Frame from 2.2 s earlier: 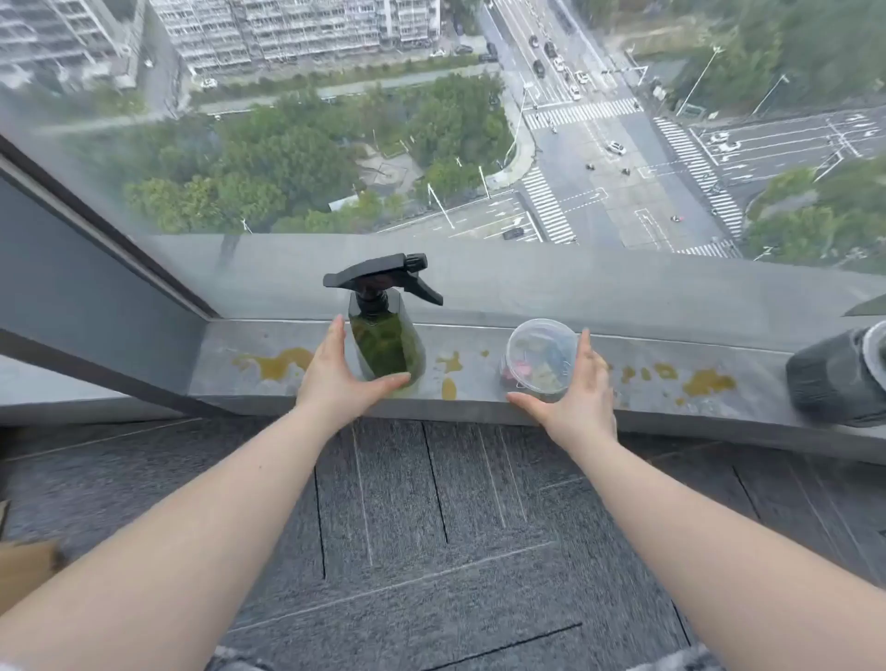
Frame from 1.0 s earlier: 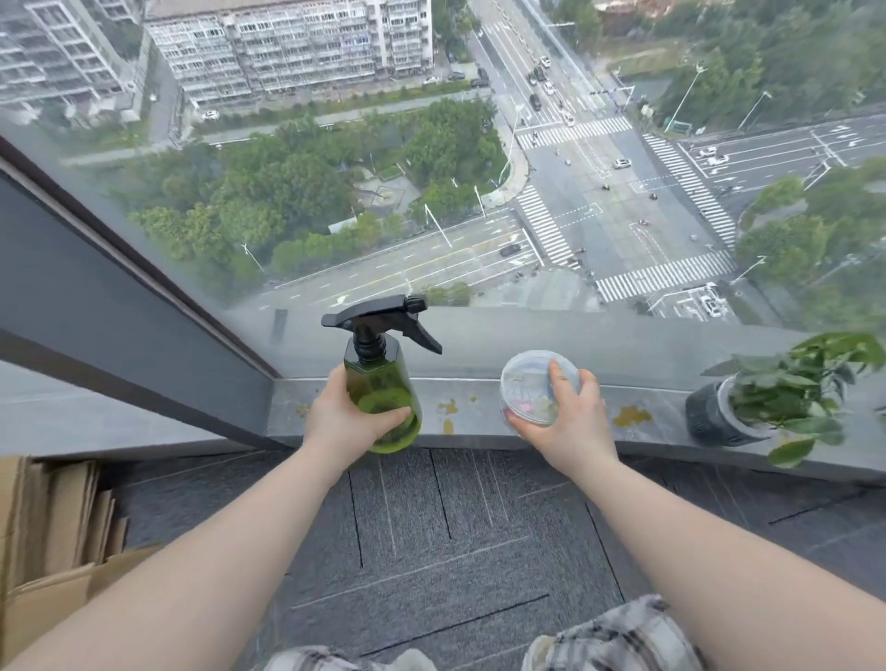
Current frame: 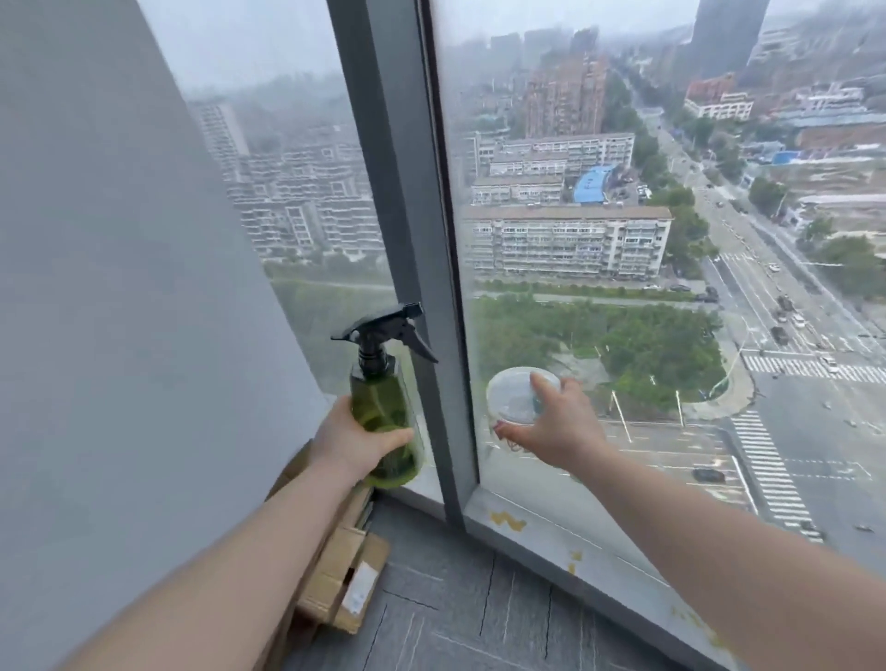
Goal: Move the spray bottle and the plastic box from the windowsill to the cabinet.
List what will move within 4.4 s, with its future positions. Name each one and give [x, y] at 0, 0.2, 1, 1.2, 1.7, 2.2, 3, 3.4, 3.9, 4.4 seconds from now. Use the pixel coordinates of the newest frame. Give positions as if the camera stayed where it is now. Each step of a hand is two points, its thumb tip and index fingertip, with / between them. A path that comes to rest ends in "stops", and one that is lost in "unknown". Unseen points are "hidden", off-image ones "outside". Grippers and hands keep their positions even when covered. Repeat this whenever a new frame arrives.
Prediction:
green spray bottle: [382, 398] [270, 449] hidden hidden hidden hidden hidden hidden hidden hidden
round clear plastic box: [522, 405] [426, 440] hidden hidden hidden hidden hidden hidden hidden hidden
left hand: [417, 429]/[384, 407] [298, 488]/[257, 464] unknown
right hand: [495, 425]/[532, 378] [400, 467]/[432, 403] unknown

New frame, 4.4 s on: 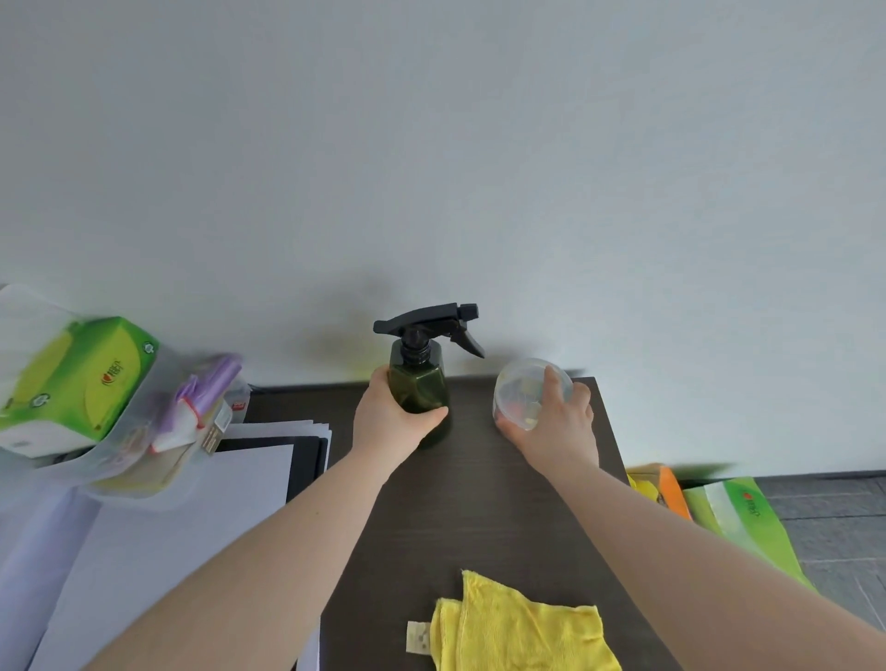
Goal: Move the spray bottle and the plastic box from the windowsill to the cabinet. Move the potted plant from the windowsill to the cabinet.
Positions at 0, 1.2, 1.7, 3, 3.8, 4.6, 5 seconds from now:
green spray bottle: [418, 376] [375, 356] [375, 356] hidden hidden hidden hidden
round clear plastic box: [530, 396] [561, 412] [561, 412] hidden hidden hidden hidden
left hand: [447, 408]/[405, 370] [677, 454]/[672, 492] outside unknown
right hand: [500, 413]/[552, 364] [813, 473]/[802, 470] outside unknown

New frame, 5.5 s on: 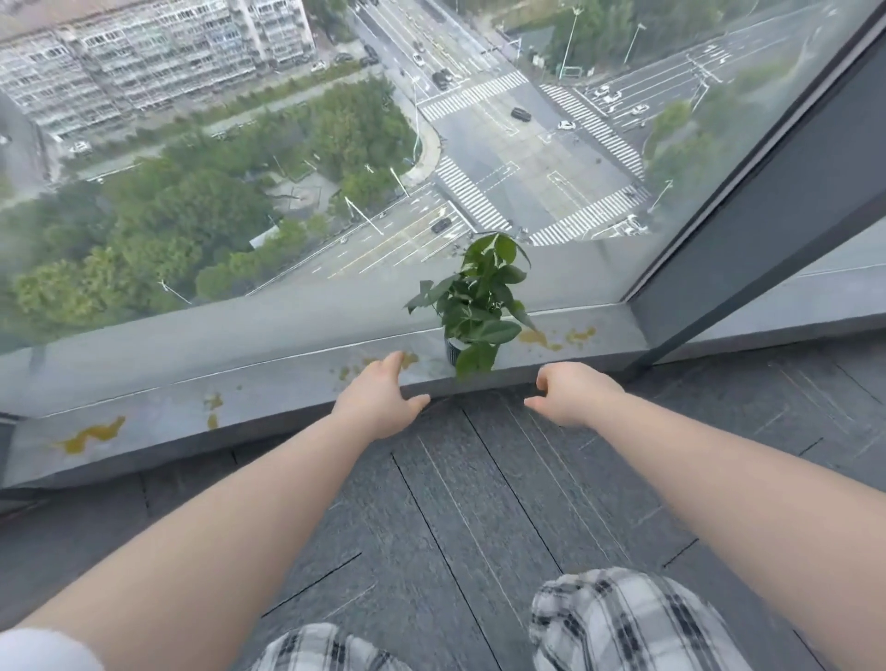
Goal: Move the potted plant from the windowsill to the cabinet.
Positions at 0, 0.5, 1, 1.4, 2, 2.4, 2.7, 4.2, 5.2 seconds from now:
potted plant in dark pot: [473, 311] [473, 311] [483, 307] [486, 293] hidden hidden hidden hidden hidden
left hand: [429, 391]/[406, 350] [459, 374]/[430, 334] [469, 352]/[456, 348] [473, 347]/[463, 327] outside unknown
right hand: [524, 395]/[541, 389] [503, 376]/[517, 344] [480, 353]/[485, 328] [484, 347]/[487, 332] outside unknown

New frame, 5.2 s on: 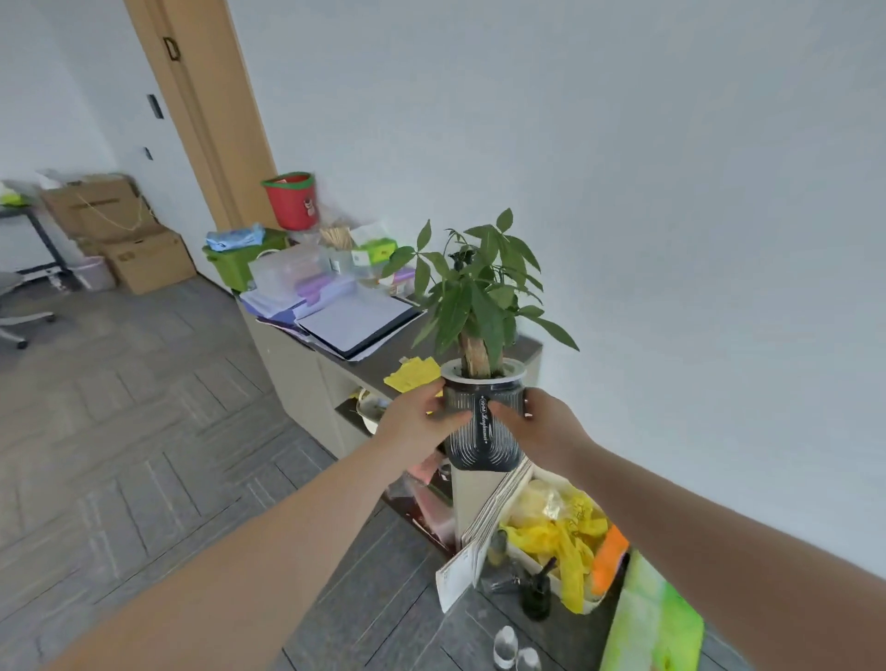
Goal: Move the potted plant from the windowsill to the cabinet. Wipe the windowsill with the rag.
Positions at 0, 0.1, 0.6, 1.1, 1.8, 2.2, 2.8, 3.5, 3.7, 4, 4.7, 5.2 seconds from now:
potted plant in dark pot: [480, 349] [476, 328] [458, 281] [456, 301] [448, 305] [447, 305] [447, 305] [447, 305] [447, 305] hidden hidden hidden
yellow rag: [414, 375] [414, 375] [414, 375] [414, 375] [414, 375] [414, 375] [419, 376] [469, 394] [552, 478] outside hidden hidden
left hand: [472, 411]/[464, 382] [466, 387]/[459, 357] [444, 323]/[446, 304] [435, 336]/[443, 323] [428, 334]/[437, 328] [422, 350]/[428, 346] [418, 375]/[421, 371] [477, 391]/[475, 376] [557, 477]/[563, 459] outside unknown
right hand: [494, 400]/[506, 411] [486, 377]/[500, 393] [458, 317]/[467, 321] [450, 335]/[460, 336] [441, 339]/[457, 337] [442, 362]/[462, 361] [443, 387]/[442, 382] [478, 421]/[509, 404] [563, 520]/[593, 515] outside unknown

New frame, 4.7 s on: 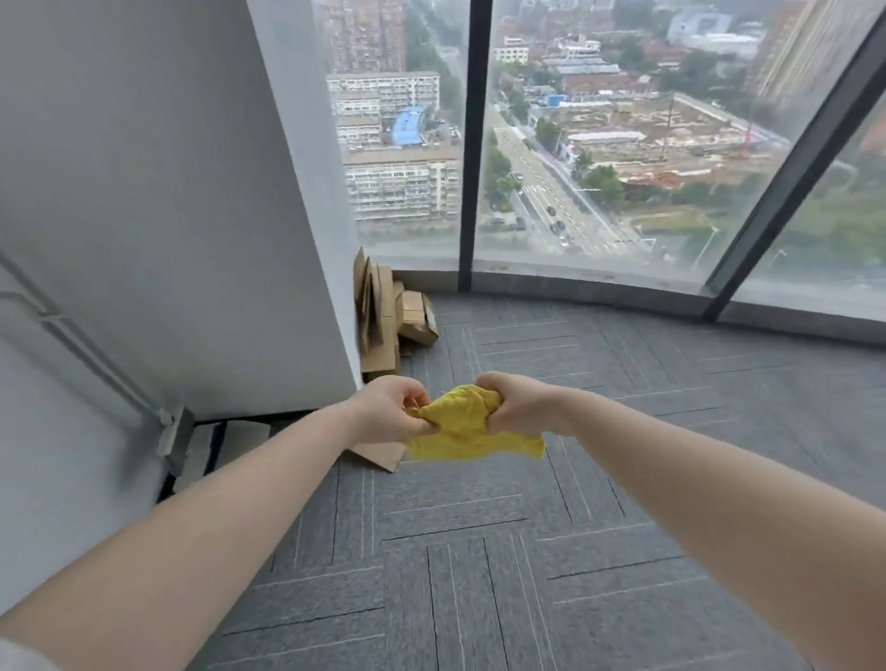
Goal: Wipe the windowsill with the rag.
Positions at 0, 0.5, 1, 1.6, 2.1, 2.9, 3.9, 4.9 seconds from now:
yellow rag: [467, 426] [548, 303] [571, 236] [575, 195] [547, 190] [504, 254] [491, 266] [518, 269]
left hand: [439, 430]/[433, 420] [527, 297]/[523, 289] [554, 228]/[551, 225] [560, 186]/[559, 187] [534, 184]/[533, 184] [496, 251]/[496, 253] [479, 262]/[479, 262] [499, 265]/[497, 267]
right hand: [486, 429]/[468, 408] [555, 300]/[555, 303] [578, 225]/[575, 231] [579, 186]/[578, 193] [551, 183]/[550, 189] [508, 250]/[509, 254] [479, 267]/[475, 263] [507, 269]/[505, 264]

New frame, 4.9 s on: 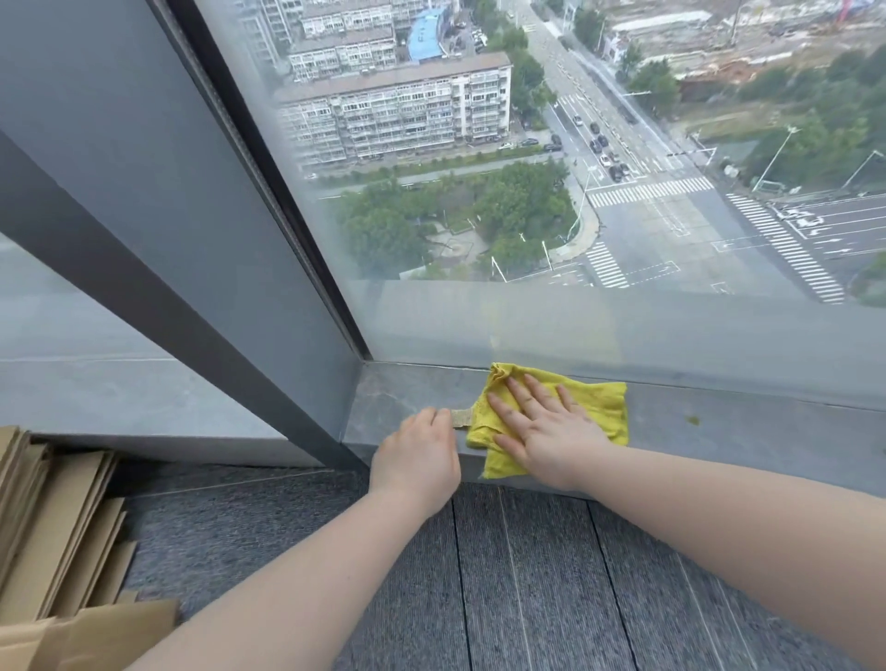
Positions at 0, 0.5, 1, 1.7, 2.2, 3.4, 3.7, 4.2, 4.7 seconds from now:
yellow rag: [548, 418] [716, 450] [704, 441] [775, 452] [772, 452] outside outside outside outside
left hand: [451, 425]/[448, 420] [601, 455]/[573, 392] [633, 463]/[621, 406] [630, 465]/[621, 404] [631, 469]/[612, 418] outside outside outside outside
right hand: [495, 431]/[490, 386] [673, 460]/[663, 406] [643, 436]/[637, 391] [717, 434]/[720, 396] [773, 457]/[760, 411] outside outside outside outside

